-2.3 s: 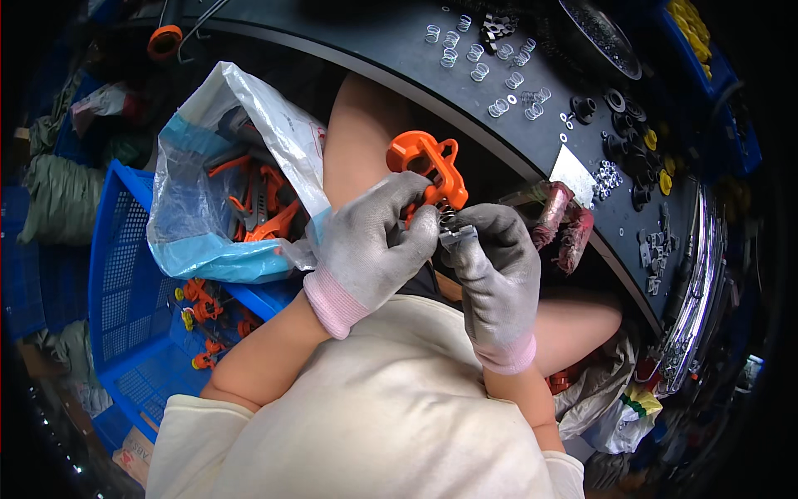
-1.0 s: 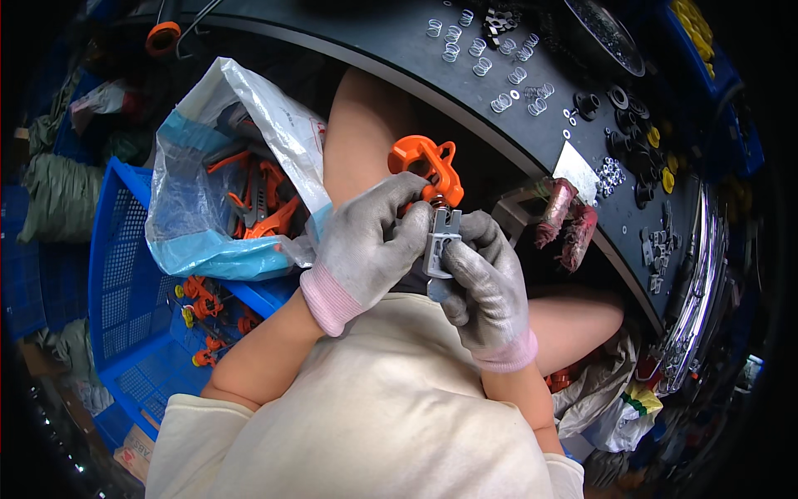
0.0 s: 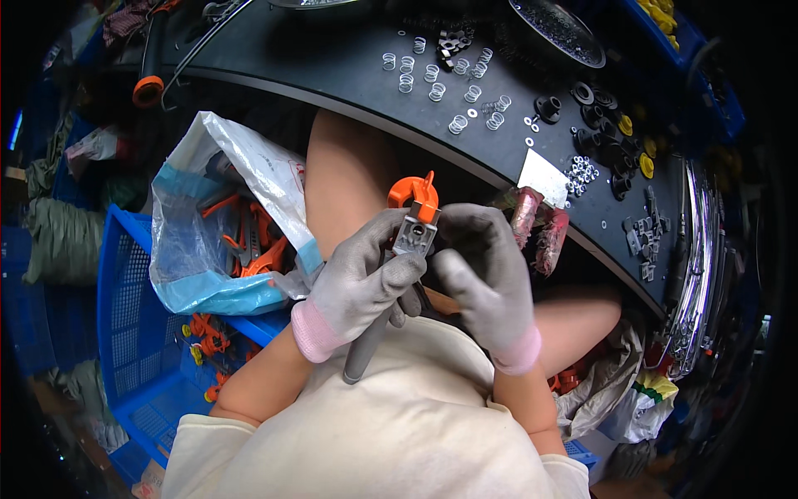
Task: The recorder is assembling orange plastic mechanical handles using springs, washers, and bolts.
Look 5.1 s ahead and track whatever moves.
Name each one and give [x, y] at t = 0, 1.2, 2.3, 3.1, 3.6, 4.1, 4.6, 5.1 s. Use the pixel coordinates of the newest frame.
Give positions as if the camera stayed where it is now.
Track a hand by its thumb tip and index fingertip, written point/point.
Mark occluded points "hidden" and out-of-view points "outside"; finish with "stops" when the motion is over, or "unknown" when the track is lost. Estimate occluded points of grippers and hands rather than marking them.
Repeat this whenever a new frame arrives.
orange caulking gun handle: [407, 218] [421, 252] [336, 201] [528, 197] [406, 197] [439, 177] [649, 128] [631, 113]
grey metal locking plate: [415, 237] [432, 268] [339, 232] hidden hidden hidden [662, 150] [641, 152]
long hooked steel rod: hidden hidden hidden hidden hidden [691, 357] [641, 313] [630, 311]
left hand: [427, 257]/[425, 224] [436, 300]/[432, 268] [343, 258]/[335, 206] [515, 263]/[577, 257] [405, 251]/[410, 199] [428, 211]/[451, 174] [671, 195]/[644, 113] [636, 195]/[636, 101]
right hand: [443, 253]/[441, 223] [433, 275]/[449, 233] [469, 40]/[460, 24] [580, 272]/[605, 257] [689, 310]/[695, 312] [673, 382]/[675, 374] [614, 389]/[651, 354] [606, 369]/[644, 325]

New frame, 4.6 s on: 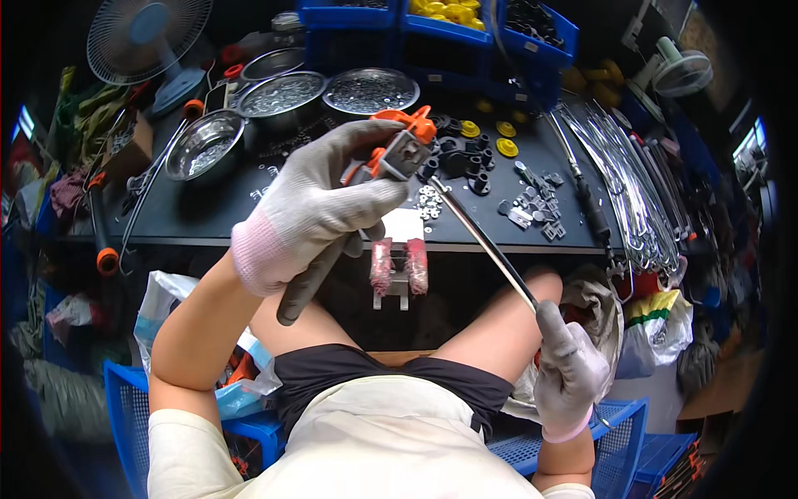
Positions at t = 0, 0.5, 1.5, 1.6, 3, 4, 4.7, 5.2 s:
orange caulking gun handle: [380, 152] [372, 152] [343, 154] [344, 156] [327, 206] [365, 167] [418, 203] [410, 202]
grey metal locking plate: [404, 156] [390, 172] [380, 185] [381, 186] [376, 228] [363, 192] [425, 235] [417, 236]
long hooked steel rod: [514, 277] [504, 281] [454, 286] [454, 288] [433, 317] [503, 291] [514, 233] [557, 219]
left hand: [408, 188]/[392, 137] [388, 208]/[379, 136] [373, 212]/[366, 142] [373, 214]/[364, 144] [362, 245]/[365, 191] [368, 234]/[356, 160] [423, 271]/[423, 207] [419, 273]/[407, 209]
right hand: [545, 350]/[539, 303] [520, 340]/[505, 287] [470, 321]/[462, 280] [466, 321]/[459, 281] [441, 343]/[430, 305] [493, 345]/[494, 296] [387, 316]/[446, 174] [456, 285]/[480, 184]

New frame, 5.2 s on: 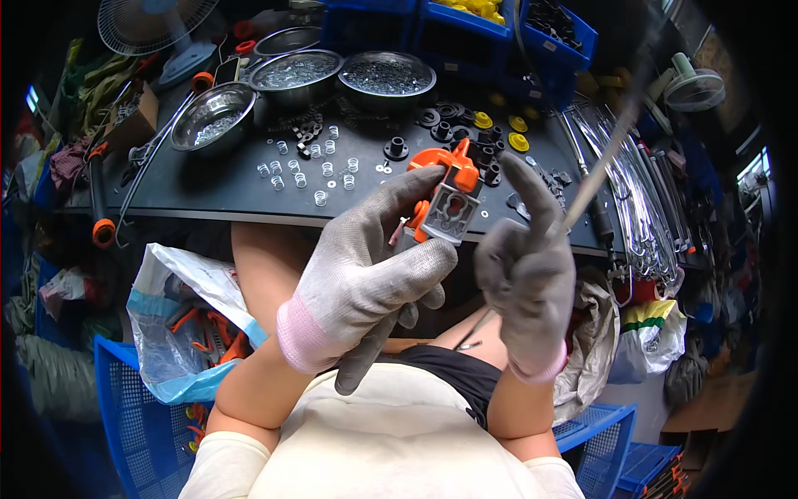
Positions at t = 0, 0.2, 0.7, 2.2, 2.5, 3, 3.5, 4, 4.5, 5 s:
orange caulking gun handle: [430, 185] [382, 144] [343, 124] [376, 209] [338, 100] [421, 211] [407, 296] stops
grey metal locking plate: [450, 213] [412, 175] [380, 152] hidden hidden hidden hidden hidden hidden hidden
long hooked steel rod: [574, 215] [587, 233] [538, 261] [432, 274] [459, 258] [444, 222] [407, 244] stops
orange plastic cup ring: hidden hidden hidden hidden hidden hidden hidden [580, 346] [579, 334] [496, 192]
left hand: [456, 249]/[437, 187] [420, 217]/[386, 137] [386, 196]/[344, 103] [405, 268]/[431, 195] [389, 186]/[440, 86] [465, 110]/[479, 97] [408, 227]/[406, 223] [364, 136]/[364, 133] [367, 125]/[365, 126] [374, 250]/[372, 231]
right hand: [486, 266]/[511, 170] [569, 284]/[582, 214] [561, 321]/[560, 253] [441, 247]/[423, 245] [447, 153]/[419, 159] [426, 198]/[412, 198] [542, 376]/[548, 374] [586, 349]/[594, 335] [572, 335]/[568, 323] [476, 184]/[480, 175]

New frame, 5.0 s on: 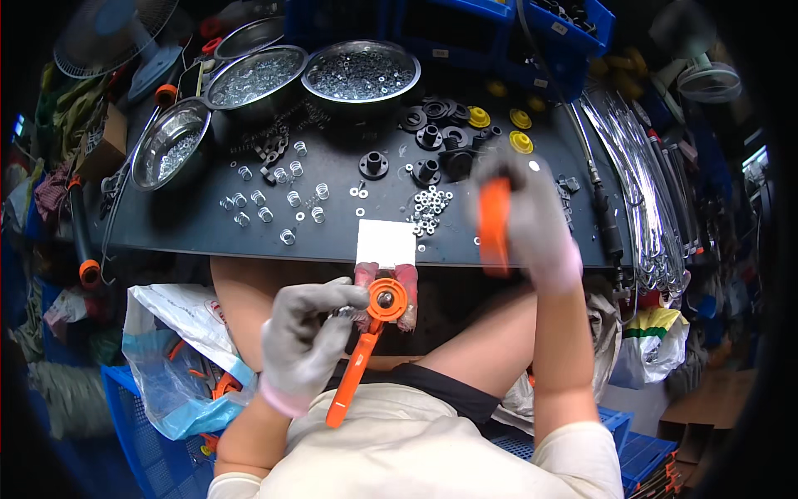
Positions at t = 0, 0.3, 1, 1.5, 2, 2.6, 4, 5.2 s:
orange caulking gun handle: [373, 331] [378, 329] [375, 338] [377, 329] [381, 333] [384, 335] [370, 352] [394, 361]
orange plastic cup ring: [495, 225] [459, 110] [430, 330] [437, 325] [462, 318] [401, 296] [388, 308] [426, 298]
steel coil spring: [345, 312] [376, 298] [394, 298] hidden hidden hidden hidden hidden
left hand: [343, 317]/[339, 297] [368, 304]/[368, 280] [394, 328]/[380, 258] [396, 323]/[389, 258] [394, 321]/[392, 271] [400, 324]/[382, 248] [406, 326]/[389, 265] [422, 315]/[400, 261]
right hand: [471, 215]/[476, 203] [461, 100]/[441, 91] [422, 319]/[413, 310] [413, 301]/[413, 282] [449, 291]/[445, 282] [422, 322]/[416, 316] [504, 153]/[511, 138] [437, 317]/[412, 300]

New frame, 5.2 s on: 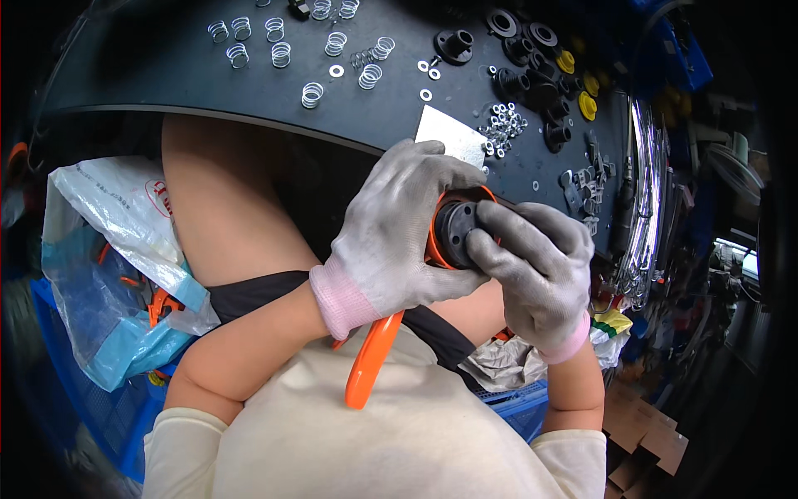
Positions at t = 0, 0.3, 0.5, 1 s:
orange caulking gun handle: [401, 299] [395, 297] [395, 306] [403, 268]
black flanged cap with holes: [464, 232] [467, 223] [467, 233] [472, 217]
left hand: [469, 256]/[471, 181] [467, 260]/[471, 180] [466, 263]/[473, 187] [352, 220]/[356, 205]
right hand: [489, 266]/[475, 239] [490, 260]/[457, 236] [485, 269]/[457, 249] [395, 300]/[393, 238]

